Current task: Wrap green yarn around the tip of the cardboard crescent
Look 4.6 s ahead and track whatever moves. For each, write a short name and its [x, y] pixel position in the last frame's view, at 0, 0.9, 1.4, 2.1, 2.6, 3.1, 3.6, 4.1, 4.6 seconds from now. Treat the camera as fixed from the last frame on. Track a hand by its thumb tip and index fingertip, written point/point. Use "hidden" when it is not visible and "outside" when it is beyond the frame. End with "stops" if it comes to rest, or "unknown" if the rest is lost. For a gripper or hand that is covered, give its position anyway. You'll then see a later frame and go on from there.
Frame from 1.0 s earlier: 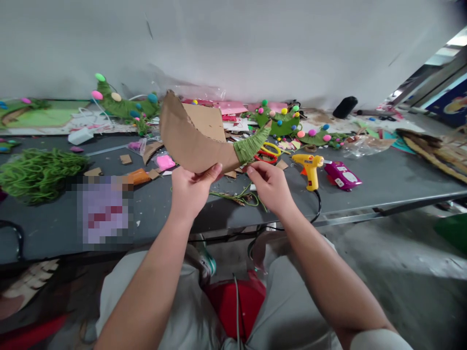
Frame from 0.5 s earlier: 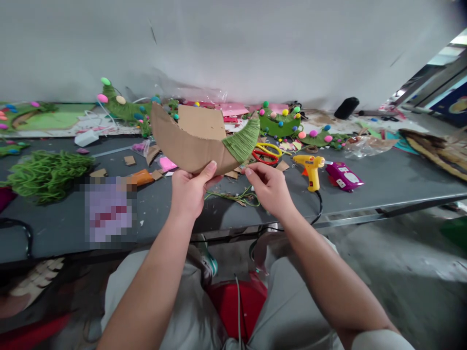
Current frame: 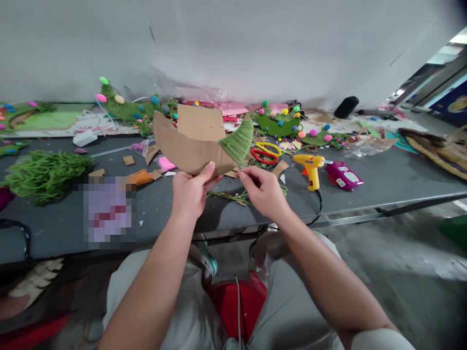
cardboard crescent with green yarn-wrapped tip: [200, 156] [232, 179] [236, 161] [233, 152] [223, 162] [212, 161] [206, 158] [205, 157] [229, 173]
green yarn strand: [239, 195] [243, 198] [250, 195] [243, 195] stops
left hand: [217, 164]/[212, 159] [229, 180]/[230, 169] [224, 170]/[229, 168] [224, 178]/[222, 162] [212, 174]/[199, 146] [219, 167]/[207, 152] [216, 167]/[197, 149] [220, 169]/[202, 155] [223, 180]/[224, 175]
right hand: [242, 175]/[238, 180] [246, 164]/[254, 187] [249, 162]/[259, 181] [245, 168]/[241, 175] [256, 159]/[259, 177] [241, 168]/[247, 183] [240, 170]/[242, 180] [242, 171]/[245, 180] [253, 156]/[244, 176]

